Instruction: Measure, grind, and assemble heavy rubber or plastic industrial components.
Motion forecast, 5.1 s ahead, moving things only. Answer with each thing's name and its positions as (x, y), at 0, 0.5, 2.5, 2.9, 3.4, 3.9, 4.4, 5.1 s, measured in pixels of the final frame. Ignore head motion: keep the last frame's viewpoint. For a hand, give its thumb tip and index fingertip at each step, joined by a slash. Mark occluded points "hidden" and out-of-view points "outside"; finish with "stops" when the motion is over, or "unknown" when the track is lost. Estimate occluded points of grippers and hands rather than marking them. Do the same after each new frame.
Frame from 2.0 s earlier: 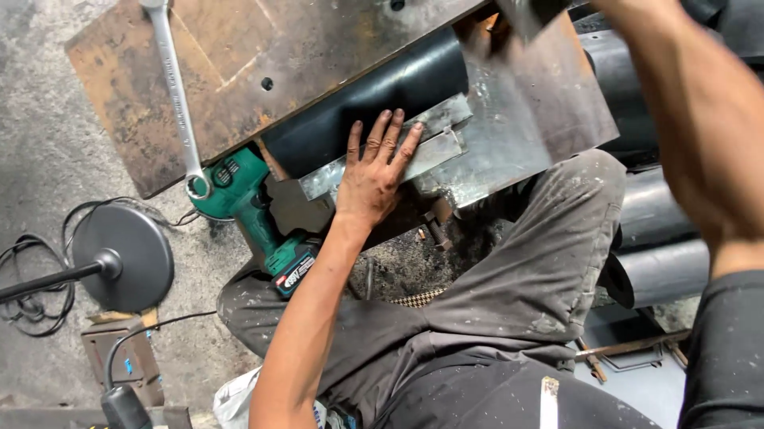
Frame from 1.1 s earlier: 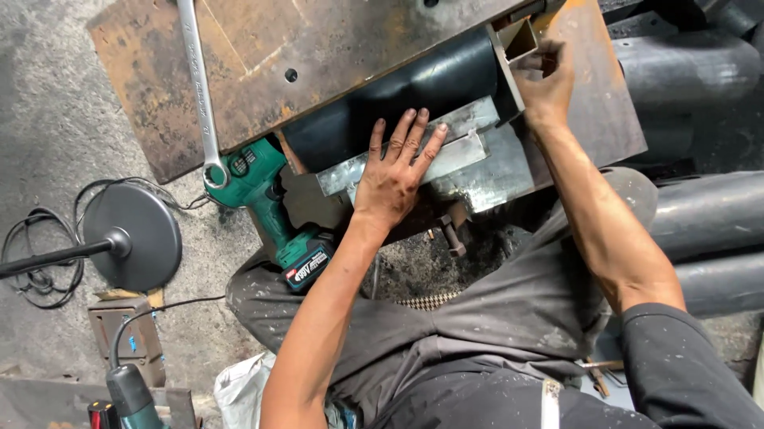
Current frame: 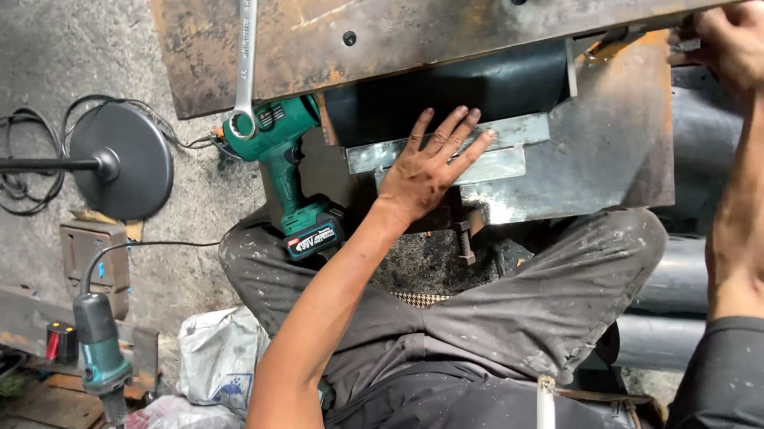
large silver combination wrench: (248, 30) (248, 30) (248, 30) (239, 96) (363, 230) (552, 331) (698, 169) (645, 135)
long threaded clamp screw: (645, 26) (636, 27) hidden hidden hidden hidden hidden (588, 79)
left hand: (448, 159)/(488, 130) (447, 160)/(488, 131) (442, 170)/(483, 139) (258, 128)/(214, 113) (393, 335)/(383, 317) (439, 266)/(453, 272) (519, 201)/(532, 179) (566, 126)/(590, 98)
right hand: (719, 14)/(693, 23) (688, 15)/(677, 35) unknown

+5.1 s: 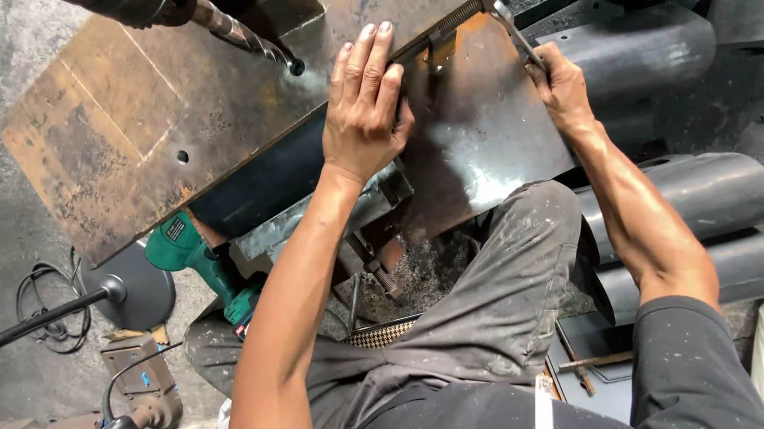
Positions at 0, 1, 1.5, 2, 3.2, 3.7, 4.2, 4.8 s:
large silver combination wrench: (531, 54) (609, 25) hidden hidden (528, 105) (569, 30) (564, 92) (517, 108)
long threaded clamp screw: (456, 19) (453, 19) (445, 23) hidden (433, 27) (445, 30) (433, 31) (437, 28)
left hand: (394, 95)/(394, 63) (395, 95)/(393, 75) (391, 103)/(387, 82) (385, 96)/(380, 83) (380, 94)/(381, 84) (385, 95)/(385, 74) (383, 96)/(383, 84) (385, 96)/(382, 91)
right hand: (529, 61)/(533, 58) (686, 48)/(682, 27) unknown

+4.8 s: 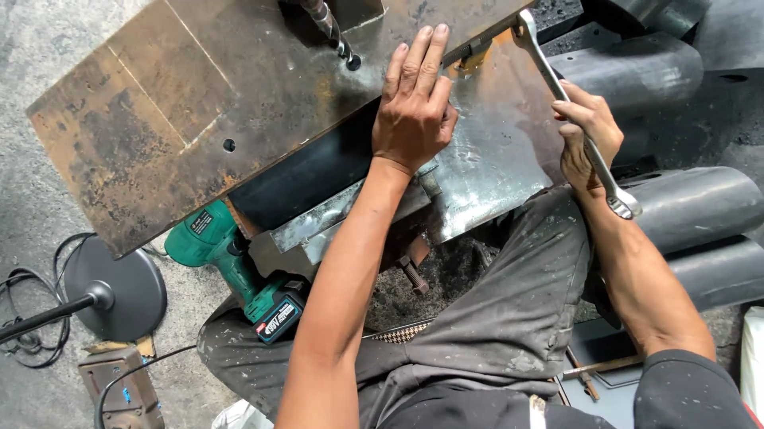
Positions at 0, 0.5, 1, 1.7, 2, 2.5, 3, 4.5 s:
large silver combination wrench: (571, 110) (558, 112) (635, 26) (564, 121) (553, 117) (632, 12) (602, 107) hidden
right hand: (563, 121)/(558, 102) (549, 112)/(544, 107) (607, 3)/(593, 18) (555, 120)/(551, 111) (544, 114)/(541, 115) (572, 14)/(563, 21) (585, 98)/(578, 100) unknown

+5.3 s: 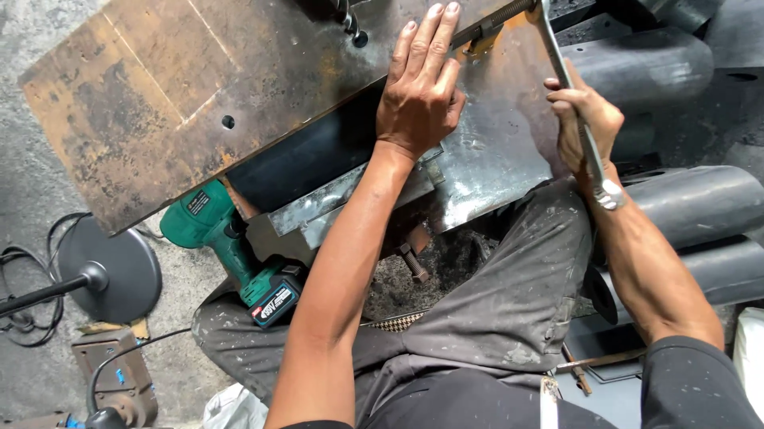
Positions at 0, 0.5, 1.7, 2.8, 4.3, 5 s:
large silver combination wrench: (572, 98) (613, 54) (572, 94) (612, 82) (509, 322) (474, 315)
long threaded clamp screw: (507, 13) (499, 24) (507, 16) (507, 31) hidden hidden
hex-head clamp bolt: (412, 260) (412, 260) (412, 260) (412, 260) (396, 242) (396, 246)
left hand: (444, 82)/(443, 74) (447, 82)/(445, 67) (450, 82)/(452, 68) (460, 100)/(460, 62) (394, 266)/(424, 263) (390, 265)/(424, 260)
right hand: (545, 99)/(550, 95) (565, 44)/(579, 47) (552, 98)/(556, 98) (593, 81)/(594, 87) (504, 340)/(488, 303) (469, 326)/(444, 289)

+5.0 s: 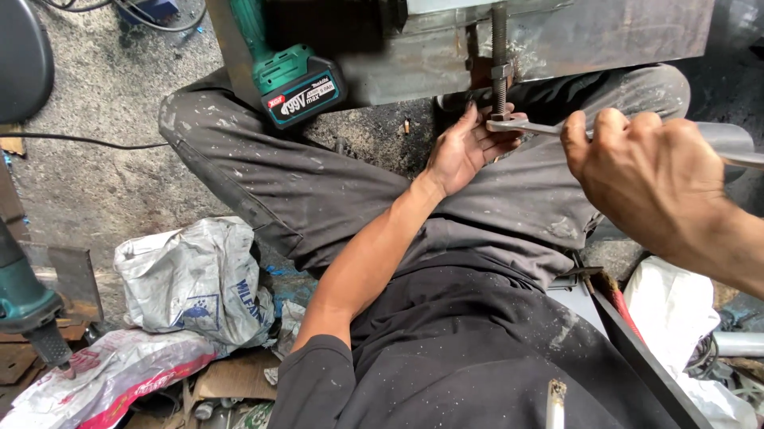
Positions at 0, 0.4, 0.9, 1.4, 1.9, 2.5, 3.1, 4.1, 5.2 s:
large silver combination wrench: (627, 137) (631, 132) (611, 102) (632, 156) (621, 144) (615, 117) (630, 165) (622, 186) (635, 159)
hex-head clamp bolt: (499, 69) (498, 67) (491, 73) (490, 71) (492, 73) (491, 83) (495, 64) (499, 61) (493, 63)
right hand: (614, 151)/(584, 109) (594, 120)/(601, 98) (570, 119)/(604, 107) (600, 168)/(614, 132) (658, 151)/(668, 151) (641, 130)/(682, 110) (668, 199)/(672, 165) (673, 234)/(673, 190) (686, 200)/(703, 177)

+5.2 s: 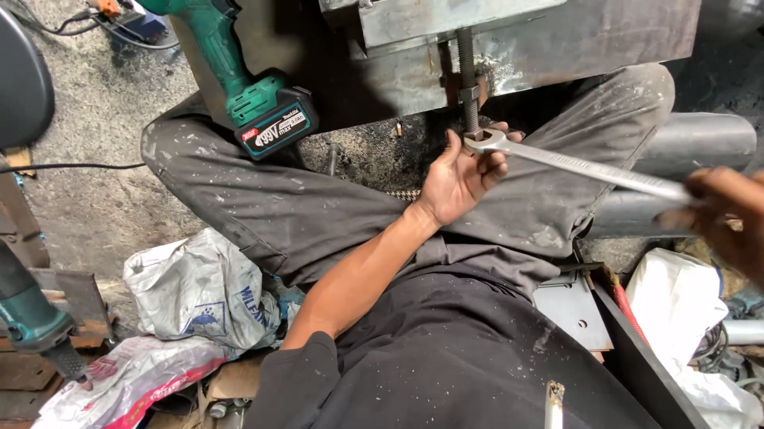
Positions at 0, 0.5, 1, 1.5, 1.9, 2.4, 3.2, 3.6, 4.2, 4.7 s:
large silver combination wrench: (615, 176) (603, 182) (602, 194) (602, 207) (613, 167) (610, 176) (607, 159) (588, 135) (609, 201) (591, 211)
hex-head clamp bolt: (469, 85) (481, 91) (455, 93) (474, 96) (475, 99) (458, 100) (467, 104) (451, 104) (466, 100) (469, 104)
left hand: (447, 125)/(503, 124) (456, 130)/(500, 129) (490, 160)/(507, 136) (482, 152)/(502, 134) (485, 157)/(496, 134) (490, 162)/(507, 142) (480, 148)/(495, 135) (480, 149)/(484, 135) (483, 157)/(494, 143) (481, 154)/(497, 144)

